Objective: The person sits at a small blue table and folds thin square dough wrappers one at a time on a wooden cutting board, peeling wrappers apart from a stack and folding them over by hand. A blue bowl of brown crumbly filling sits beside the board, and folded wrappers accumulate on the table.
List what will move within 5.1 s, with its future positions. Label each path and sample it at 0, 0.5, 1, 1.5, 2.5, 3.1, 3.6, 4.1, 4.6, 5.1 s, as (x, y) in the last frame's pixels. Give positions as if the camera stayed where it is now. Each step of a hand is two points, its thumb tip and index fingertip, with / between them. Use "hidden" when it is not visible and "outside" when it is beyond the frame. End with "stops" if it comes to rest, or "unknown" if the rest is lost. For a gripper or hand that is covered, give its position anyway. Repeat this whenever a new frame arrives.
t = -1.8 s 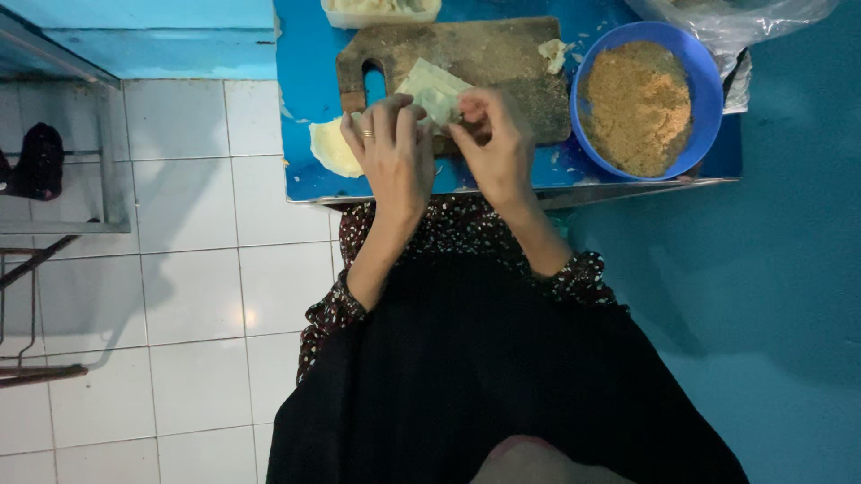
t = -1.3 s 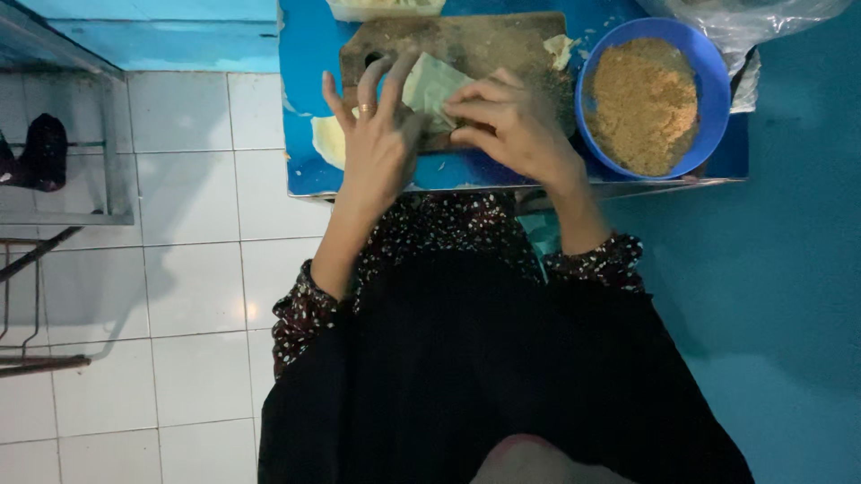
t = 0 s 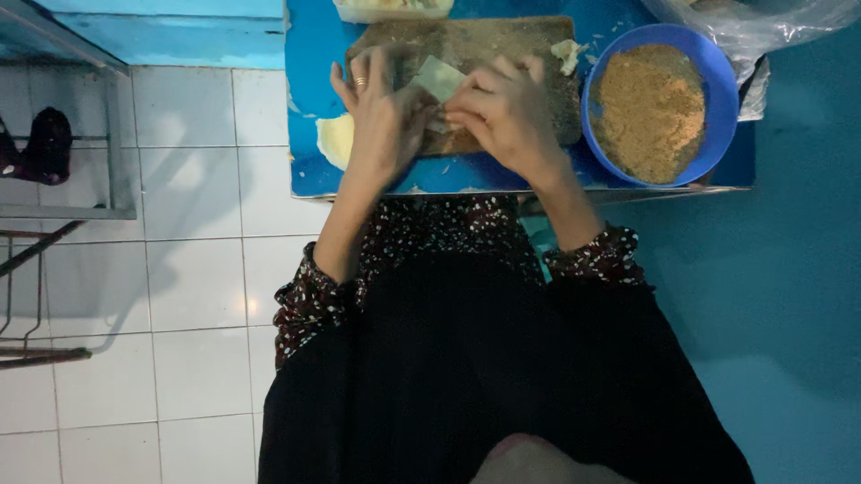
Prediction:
thin square dough wrapper: (437, 116) (444, 126) (443, 107) (442, 108) (439, 75) hidden hidden hidden hidden hidden
left hand: (430, 113)/(428, 103) (430, 128)/(418, 125) (432, 113)/(427, 106) (431, 108)/(424, 100) (431, 113)/(423, 72) (435, 111)/(435, 102) (422, 111)/(421, 120) (417, 116)/(401, 117) (414, 112)/(401, 103) (429, 107)/(418, 99)
right hand: (448, 118)/(452, 111) (454, 122)/(450, 116) (450, 106)/(451, 104) (449, 111)/(454, 102) (448, 45)/(472, 28) unknown

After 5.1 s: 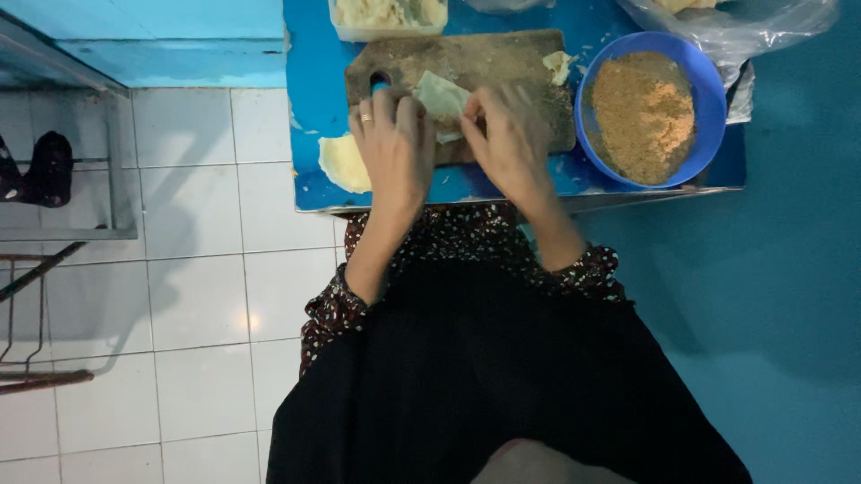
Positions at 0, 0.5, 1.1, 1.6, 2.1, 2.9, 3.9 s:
thin square dough wrapper: (443, 105) (442, 105) (435, 124) (439, 112) (437, 117) (440, 109) (438, 85)
left hand: (426, 119)/(415, 111) (425, 120)/(425, 98) (415, 132)/(414, 126) (423, 113)/(415, 101) (421, 104)/(421, 86) (430, 107)/(427, 98) (423, 99)/(419, 81)
right hand: (463, 116)/(475, 107) (454, 116)/(460, 95) (446, 146)/(446, 120) (444, 105)/(445, 95) (445, 118)/(453, 107) (450, 119)/(458, 119) (451, 97)/(452, 90)

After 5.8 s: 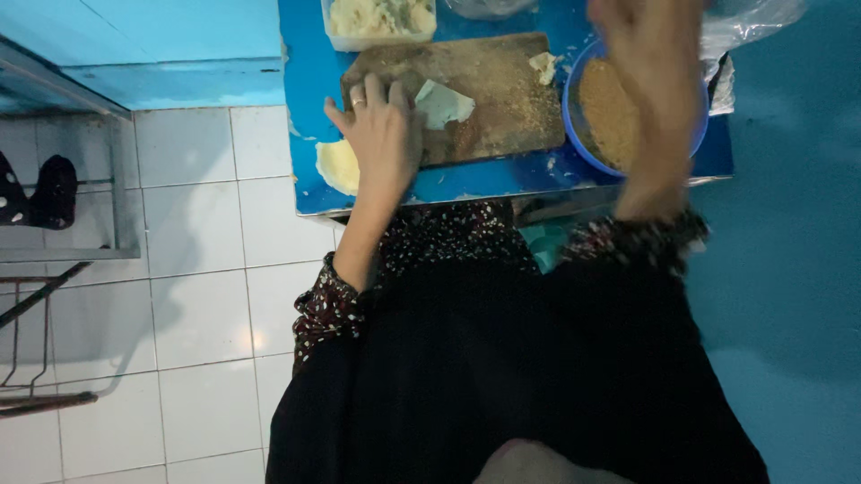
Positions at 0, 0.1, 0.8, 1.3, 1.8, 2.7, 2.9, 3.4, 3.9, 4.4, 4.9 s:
thin square dough wrapper: (443, 105) (438, 103) (434, 109) (421, 111) (426, 105) (422, 101) (431, 111) (430, 109) (427, 107) stops
left hand: (410, 112)/(398, 89) (401, 108)/(398, 84) (391, 110)/(388, 75) (402, 109)/(393, 73) (415, 121)/(405, 76) (409, 129)/(408, 112) (414, 138)/(410, 117) (419, 146)/(414, 137) (419, 142)/(414, 140) (418, 132)/(420, 122) (419, 127)/(414, 112)
right hand: (602, 29)/(614, 7) (598, 73)/(609, 44) (561, 95)/(583, 76) (448, 102)/(449, 85) (451, 105)/(456, 86) (440, 131)/(437, 117) (436, 134)/(438, 125) (448, 146)/(441, 133) (437, 129)/(443, 124) (437, 139)/(440, 125) (440, 123)/(442, 119)

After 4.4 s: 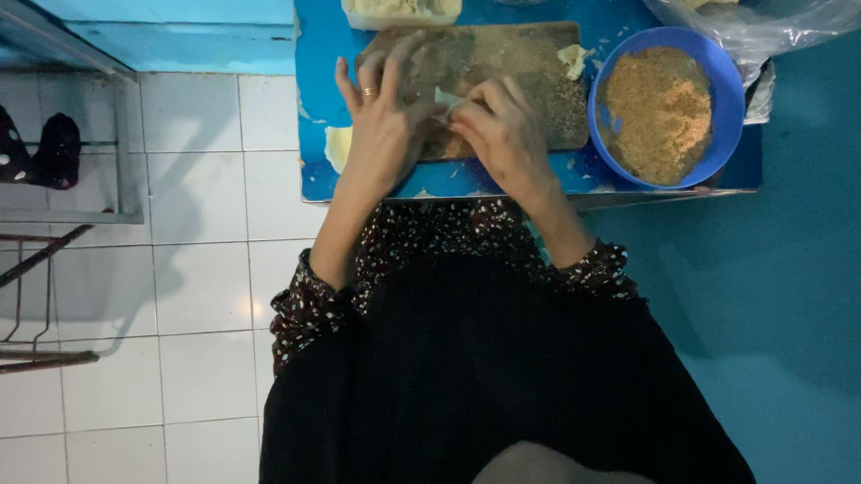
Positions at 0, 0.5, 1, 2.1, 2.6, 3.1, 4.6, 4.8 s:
thin square dough wrapper: (447, 105) (441, 99) (443, 98) (447, 82) (450, 115) hidden hidden hidden
stack of pale yellow dough wrappers: (339, 148) (339, 148) (339, 148) (339, 148) (339, 148) (359, 152) (481, 107) (458, 102)
left hand: (432, 119)/(435, 108) (433, 112)/(429, 97) (434, 108)/(430, 99) (376, 97)/(367, 66) (451, 131)/(442, 104) (358, 169)/(340, 132) (447, 117)/(452, 105) (448, 119)/(456, 116)
right hand: (451, 127)/(456, 113) (455, 110)/(458, 106) (458, 107)/(455, 92) (450, 83)/(463, 70) (464, 128)/(454, 116) (542, 1)/outside (485, 113)/(497, 53) (466, 126)/(472, 84)

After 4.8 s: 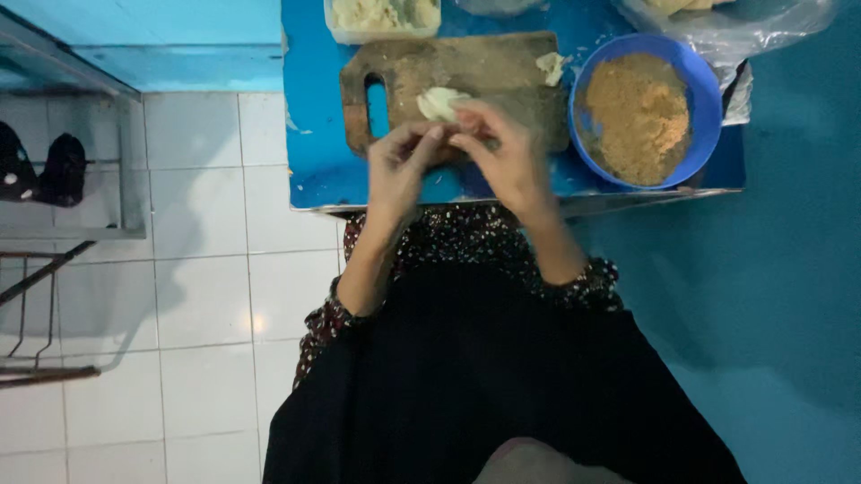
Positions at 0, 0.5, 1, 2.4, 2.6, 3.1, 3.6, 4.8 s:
stack of pale yellow dough wrappers: (443, 110) (441, 117) (427, 118) (411, 143) (390, 141) (359, 140) (407, 135) (336, 155)
thin square dough wrapper: hidden hidden hidden (441, 140) (481, 87) (438, 109) (438, 98) (438, 98)
left hand: (437, 129)/(445, 126) (384, 146)/(383, 134) (424, 133)/(431, 122) (413, 154)/(407, 133) (385, 153)/(377, 137) (359, 149)/(352, 135) (414, 153)/(409, 139) (446, 144)/(438, 119)
right hand: (455, 135)/(458, 94) (436, 148)/(440, 105) (452, 140)/(449, 123) (455, 132)/(456, 127) (511, 89)/(511, 83) (446, 137)/(446, 133) (430, 145)/(433, 136) (468, 118)/(458, 87)

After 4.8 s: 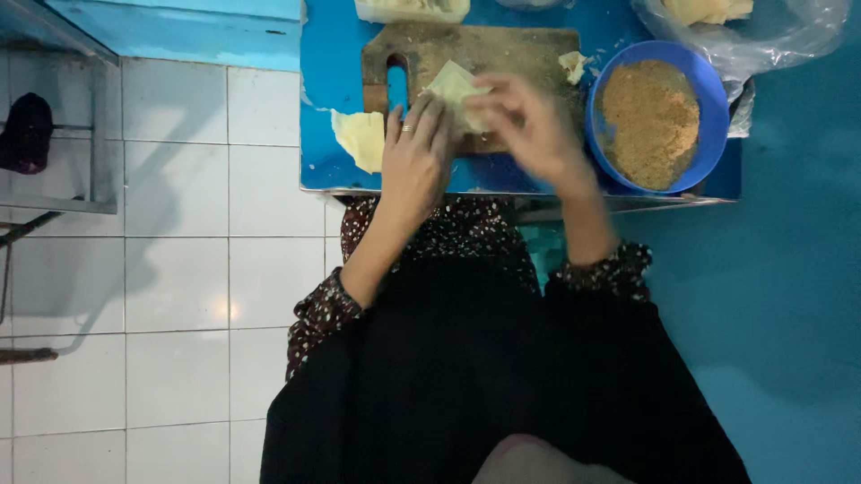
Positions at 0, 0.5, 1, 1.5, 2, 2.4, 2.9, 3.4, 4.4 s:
left hand: (453, 136)/(448, 110) (464, 134)/(449, 115) (467, 142)/(451, 113) (463, 137)/(450, 108) (456, 148)/(431, 107) (403, 141)/(393, 126) (408, 137)/(395, 126) (419, 132)/(406, 129) (436, 134)/(436, 113)

